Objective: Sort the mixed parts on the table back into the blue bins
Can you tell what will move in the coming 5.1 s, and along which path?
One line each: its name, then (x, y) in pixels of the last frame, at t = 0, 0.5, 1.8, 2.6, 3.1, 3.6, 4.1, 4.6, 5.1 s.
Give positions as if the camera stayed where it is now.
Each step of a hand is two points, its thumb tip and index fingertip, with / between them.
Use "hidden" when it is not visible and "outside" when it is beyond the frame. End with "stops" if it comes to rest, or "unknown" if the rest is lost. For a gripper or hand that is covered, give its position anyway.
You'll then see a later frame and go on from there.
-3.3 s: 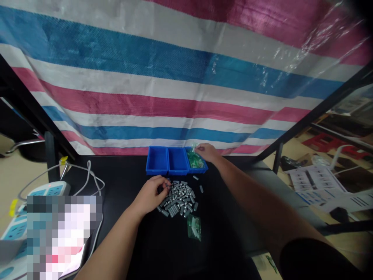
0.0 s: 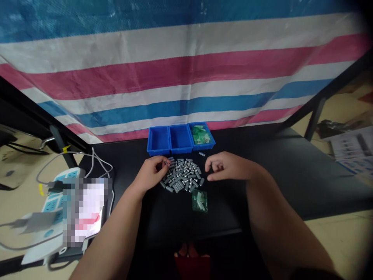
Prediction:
small bag of green parts: (200, 201) (201, 204) (199, 135) stops
small metal cylinder: (209, 165) (209, 165) (209, 165) (206, 161) (186, 168) (162, 146) (161, 142) (162, 150) hidden
small metal cylinder: (202, 154) (202, 154) (202, 154) (202, 154) (202, 154) (202, 154) (203, 155) (197, 157) (173, 160)
left hand: (169, 165)/(171, 165) (169, 165)/(171, 164) (167, 163)/(170, 163) (169, 165)/(171, 165) (170, 166)/(172, 161) (150, 149)/(149, 149) (153, 153)/(148, 156) stops
right hand: (207, 181)/(206, 175) (202, 202)/(198, 202) (200, 141)/(198, 136) (206, 167)/(204, 166) (180, 171)/(186, 169) (177, 161)/(176, 150) (206, 157)/(207, 155) (199, 161)/(200, 159) (173, 163)/(175, 157)

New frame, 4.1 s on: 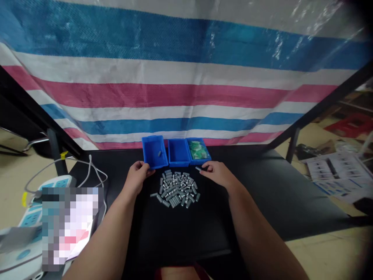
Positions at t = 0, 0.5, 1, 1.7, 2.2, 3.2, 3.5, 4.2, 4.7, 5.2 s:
small metal cylinder: (160, 154) (161, 162) hidden hidden hidden hidden hidden hidden hidden hidden
small metal cylinder: (198, 169) (194, 171) (172, 173) hidden hidden hidden hidden hidden hidden hidden
right hand: (201, 171)/(202, 169) (195, 176)/(197, 173) (172, 176)/(173, 170) (191, 183)/(192, 179) (190, 176)/(190, 175) (192, 179)/(193, 178) (194, 186)/(195, 183) (191, 190)/(192, 187) (177, 181)/(176, 171) (196, 179)/(197, 178)

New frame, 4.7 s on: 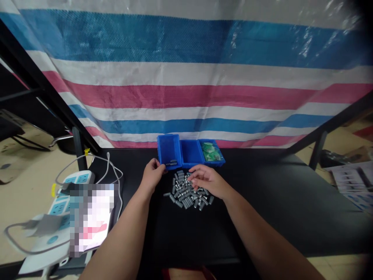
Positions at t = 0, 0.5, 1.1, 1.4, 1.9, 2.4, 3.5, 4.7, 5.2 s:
right hand: (191, 182)/(190, 172) (210, 181)/(210, 180) (208, 192)/(206, 186) (204, 190)/(205, 190) (191, 182)/(194, 180) (206, 181)/(208, 181) (203, 187)/(201, 182) (200, 175)/(197, 172) (202, 174)/(199, 171)

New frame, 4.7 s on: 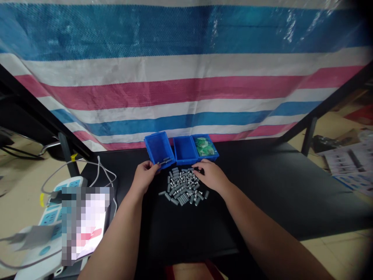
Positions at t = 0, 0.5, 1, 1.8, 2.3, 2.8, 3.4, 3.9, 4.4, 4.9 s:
small metal cylinder: (192, 169) (194, 168) (191, 182) hidden hidden hidden hidden hidden hidden hidden
small metal cylinder: (206, 194) (206, 194) (206, 194) (206, 194) (203, 179) (174, 157) hidden hidden hidden hidden
small metal cylinder: hidden hidden hidden hidden hidden hidden hidden (195, 179) (175, 164) hidden
right hand: (195, 171)/(192, 168) (196, 170)/(194, 167) (188, 185)/(191, 185) (206, 198)/(205, 189) (201, 183)/(205, 180) (188, 177)/(184, 166) (201, 187)/(199, 183) (198, 184)/(195, 182) (187, 182)/(185, 172) (189, 183)/(188, 181)

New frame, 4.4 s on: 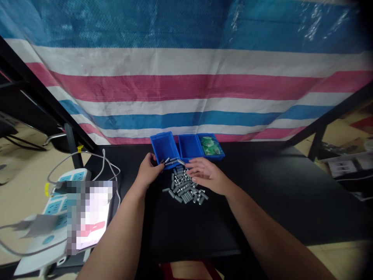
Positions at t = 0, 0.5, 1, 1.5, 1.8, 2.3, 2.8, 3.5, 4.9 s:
right hand: (193, 181)/(191, 170) (195, 182)/(193, 180) (204, 188)/(204, 185) (209, 197)/(208, 193) (210, 192)/(208, 194) (192, 186)/(188, 180) (210, 183)/(208, 182) (202, 200)/(203, 197) (202, 175)/(201, 176)

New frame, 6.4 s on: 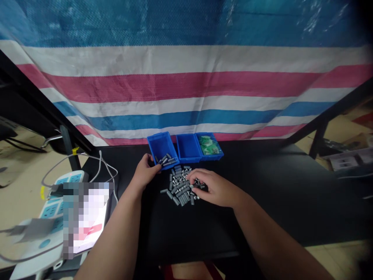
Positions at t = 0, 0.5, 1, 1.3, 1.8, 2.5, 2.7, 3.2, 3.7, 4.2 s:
small metal cylinder: (191, 185) (181, 169) hidden hidden hidden hidden hidden hidden hidden hidden
bunch of small metal cylinders: hidden hidden hidden hidden (187, 198) (184, 200) (189, 187) (166, 153) hidden hidden
right hand: (194, 189)/(192, 186) (189, 187)/(184, 175) (187, 190)/(183, 182) (193, 183)/(189, 180) (188, 203)/(186, 200) (186, 201)/(183, 203) (188, 194)/(184, 191) (181, 180)/(179, 164) (185, 181)/(181, 179) (190, 201)/(188, 197)

